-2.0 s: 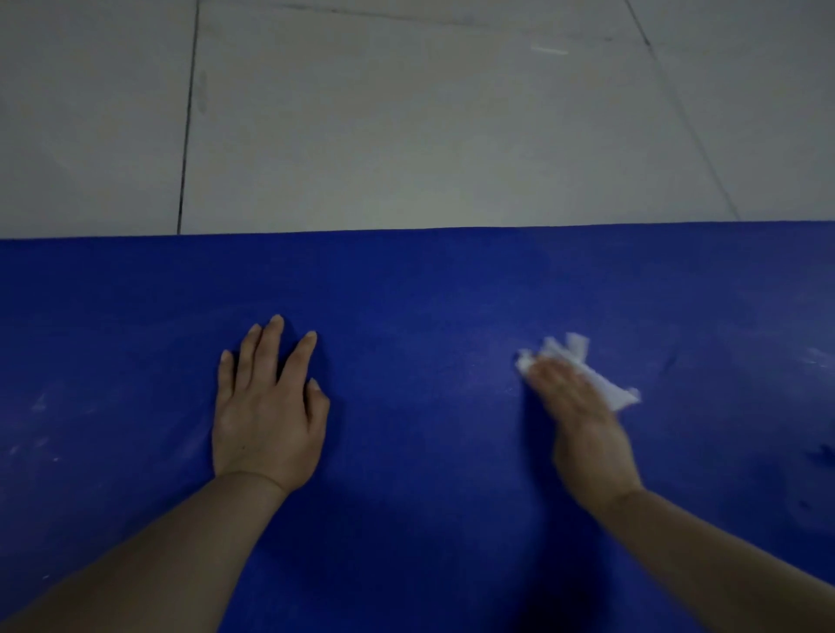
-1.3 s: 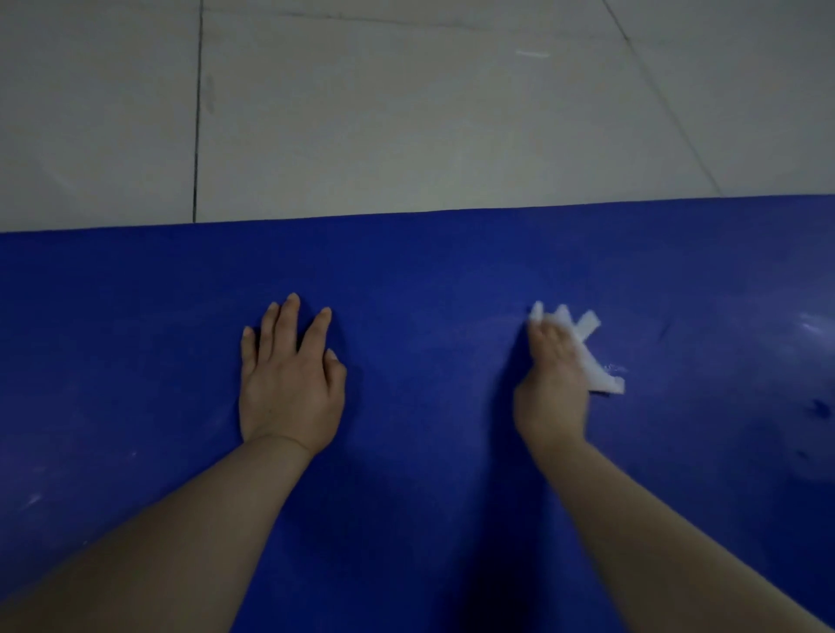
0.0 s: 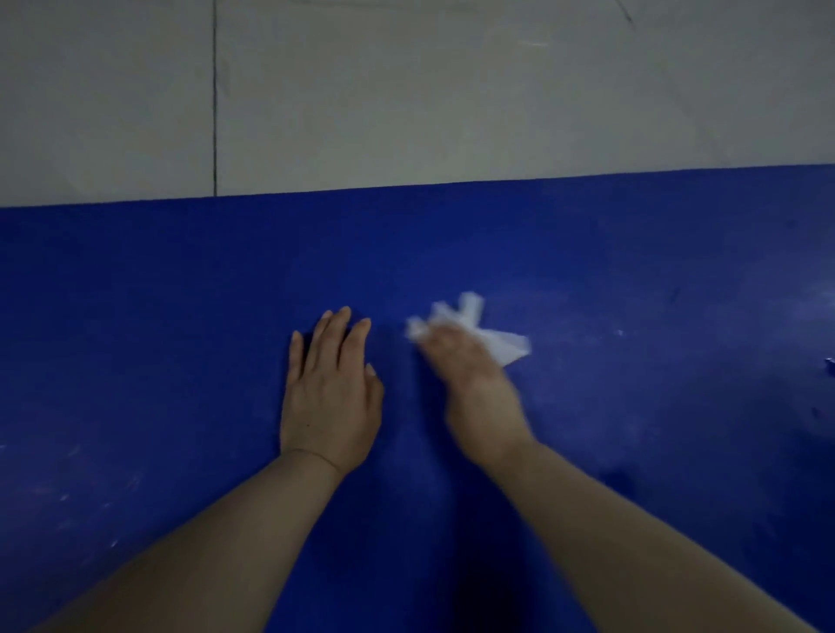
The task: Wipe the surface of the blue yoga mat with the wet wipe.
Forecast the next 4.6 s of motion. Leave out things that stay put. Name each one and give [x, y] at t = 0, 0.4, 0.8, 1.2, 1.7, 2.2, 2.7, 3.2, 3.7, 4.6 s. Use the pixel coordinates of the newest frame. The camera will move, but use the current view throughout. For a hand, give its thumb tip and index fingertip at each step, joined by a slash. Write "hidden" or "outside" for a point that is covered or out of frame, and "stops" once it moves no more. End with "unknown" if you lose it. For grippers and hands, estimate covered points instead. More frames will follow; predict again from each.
white wet wipe: [470, 334] [445, 371] [523, 373] [625, 378] [566, 300] [595, 382] [609, 397] [614, 424] [601, 417] [633, 448]
left hand: [363, 368]/[356, 325] [361, 390]/[358, 356] [350, 435]/[365, 408] [346, 433]/[362, 408] [350, 434]/[364, 404] [351, 430]/[361, 405] [350, 427]/[359, 403] [348, 426]/[357, 402] [341, 490]/[358, 458] [342, 486]/[356, 452]
right hand: [472, 375]/[438, 322] [439, 423]/[417, 360] [495, 412]/[492, 346] [580, 392]/[577, 345] [539, 316]/[538, 268] [580, 422]/[558, 354] [580, 433]/[575, 363] [587, 457]/[573, 389] [583, 457]/[567, 384] [614, 501]/[585, 426]

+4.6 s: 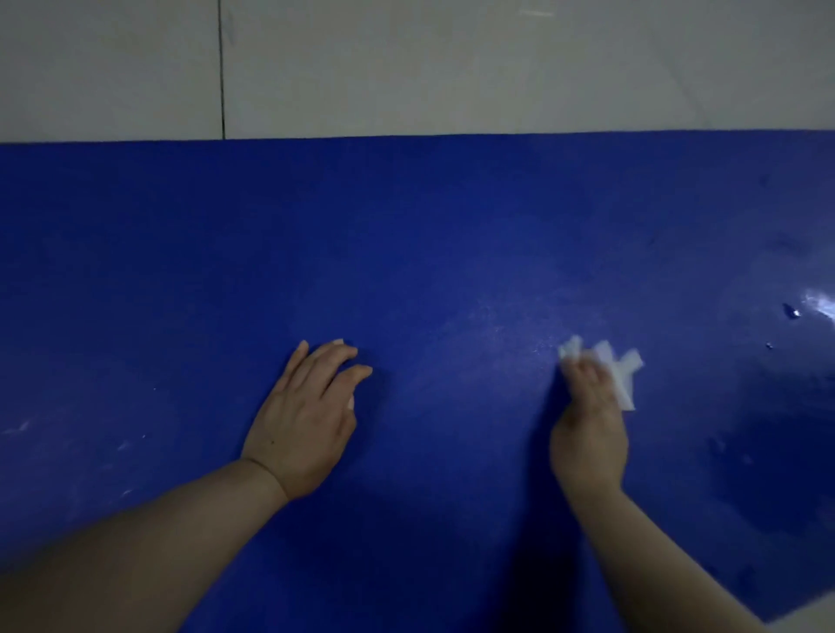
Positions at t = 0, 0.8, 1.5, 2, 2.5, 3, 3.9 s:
white wet wipe: [604, 368] [427, 458] [554, 392] [567, 372] [573, 407] [554, 449] [527, 444]
left hand: [346, 392]/[358, 368] [350, 392]/[357, 368] [347, 392]/[353, 371] [350, 392]/[356, 372] [353, 433]/[360, 409] [353, 433]/[355, 411] [350, 428]/[356, 402]
right hand: [586, 415]/[563, 351] [426, 501]/[388, 459] [540, 441]/[525, 374] [542, 408]/[536, 346] [557, 457]/[543, 385] [532, 494]/[517, 425] [506, 490]/[487, 422]

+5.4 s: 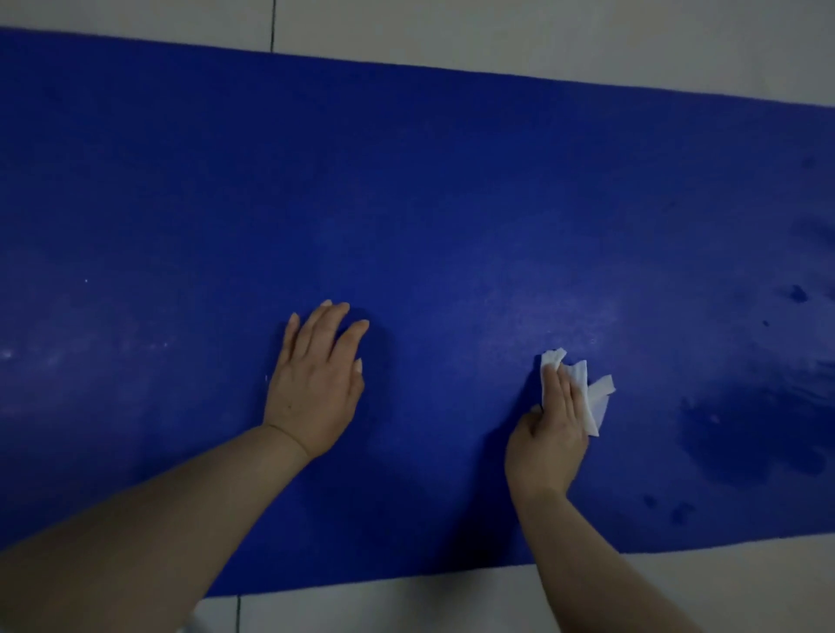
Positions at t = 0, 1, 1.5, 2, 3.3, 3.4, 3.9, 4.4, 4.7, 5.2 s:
white wet wipe: [575, 390] [586, 427] [611, 360] [529, 430] [530, 469] [401, 493] [461, 490] [501, 508] [458, 522] [394, 516]
left hand: [352, 356]/[353, 325] [343, 406]/[341, 367] [343, 404]/[344, 367] [344, 405]/[345, 368] [338, 456]/[325, 416] stops
right hand: [542, 417]/[549, 366] [565, 455]/[571, 400] [599, 399]/[607, 350] [523, 486]/[518, 417] [514, 526]/[509, 460] [403, 552]/[386, 490] [460, 551]/[444, 486] [478, 552]/[472, 493] [481, 600]/[446, 533] [417, 591]/[381, 532]

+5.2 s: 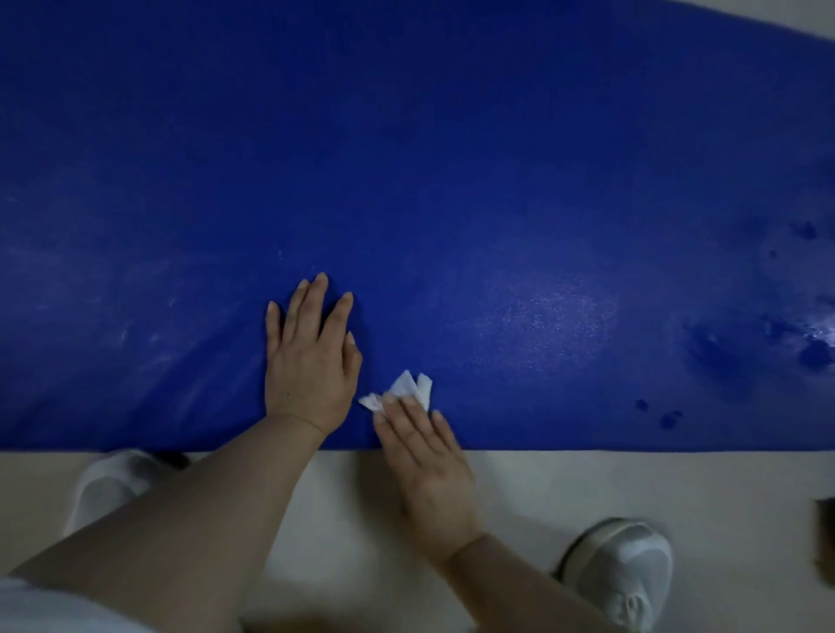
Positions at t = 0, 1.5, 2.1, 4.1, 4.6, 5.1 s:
white wet wipe: [399, 394] [577, 335] [546, 393] [793, 304] [763, 256] [672, 153]
left hand: [345, 331]/[339, 296] [344, 329]/[338, 297] [344, 330]/[337, 297] [748, 236]/[706, 253] [734, 189]/[720, 216] [638, 94]/[633, 64]
right hand: [416, 461]/[386, 407] [568, 399]/[570, 332] [552, 450]/[540, 385] [805, 291]/[805, 251] [771, 246]/[724, 244] [671, 173]/[691, 146]

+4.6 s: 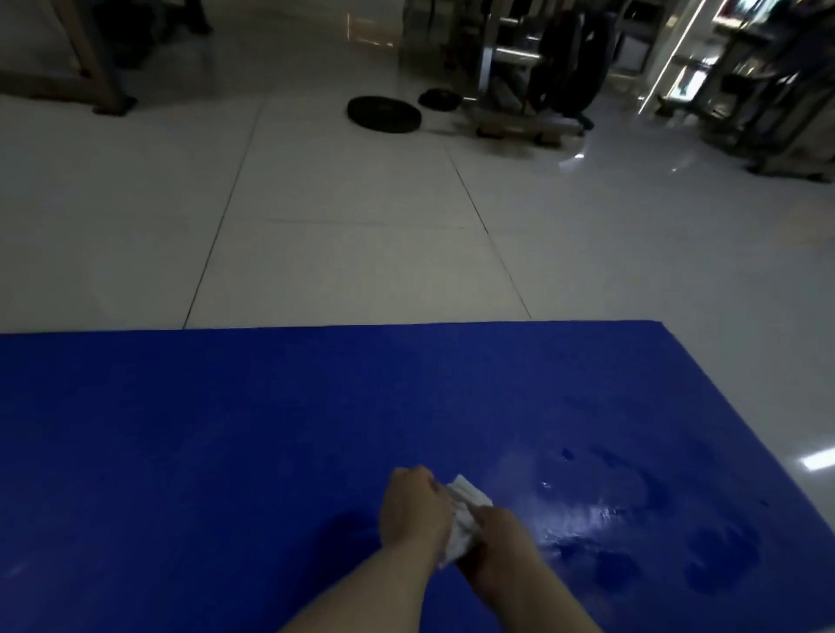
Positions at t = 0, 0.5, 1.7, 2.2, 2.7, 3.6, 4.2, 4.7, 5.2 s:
white wet wipe: [462, 517] [422, 432] [388, 331] [462, 334] [444, 330] [441, 319] [434, 322] [448, 328] [475, 339]
left hand: [423, 475]/[429, 490] [391, 399]/[389, 378] [379, 379]/[365, 360] [377, 376]/[365, 360] stops
right hand: [458, 511]/[446, 507] [428, 444]/[429, 427] [369, 335]/[373, 313] [453, 341]/[457, 318] [458, 344]/[459, 319] [445, 335]/[437, 312] [437, 339]/[430, 317] [450, 343]/[445, 330] [470, 343]/[466, 328]

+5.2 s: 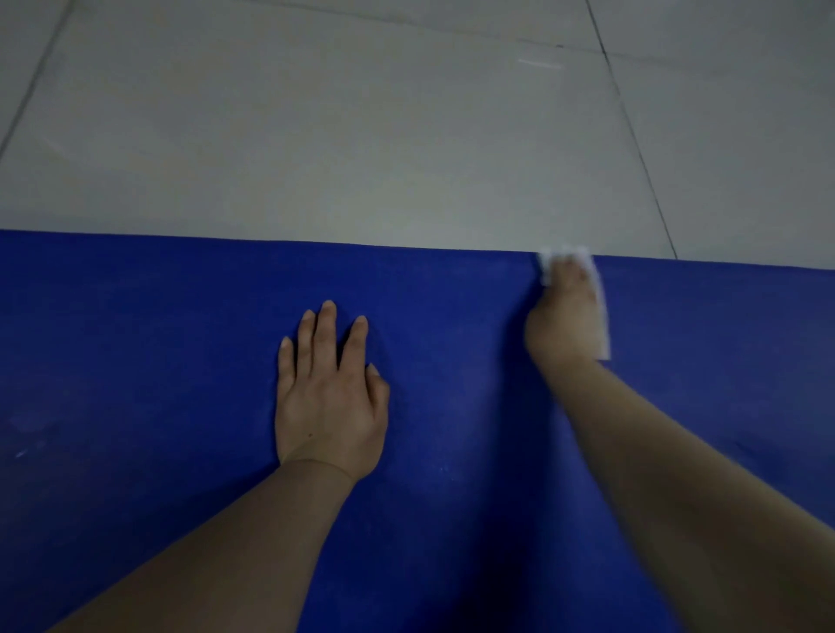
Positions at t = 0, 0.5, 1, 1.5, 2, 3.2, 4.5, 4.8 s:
white wet wipe: [575, 294] [507, 310] [543, 328] [486, 326] [471, 356] [391, 449] [547, 466] [552, 492]
left hand: [365, 363]/[349, 321] [365, 364]/[350, 321] [363, 363]/[351, 316] [359, 363]/[351, 310] [358, 355]/[347, 309] [310, 514]/[316, 493] stops
right hand: [564, 303]/[556, 267] [492, 333]/[479, 292] [520, 344]/[518, 309] [468, 345]/[454, 307] [458, 384]/[441, 322] [388, 491]/[353, 429] [540, 470]/[527, 412] [534, 516]/[525, 454]

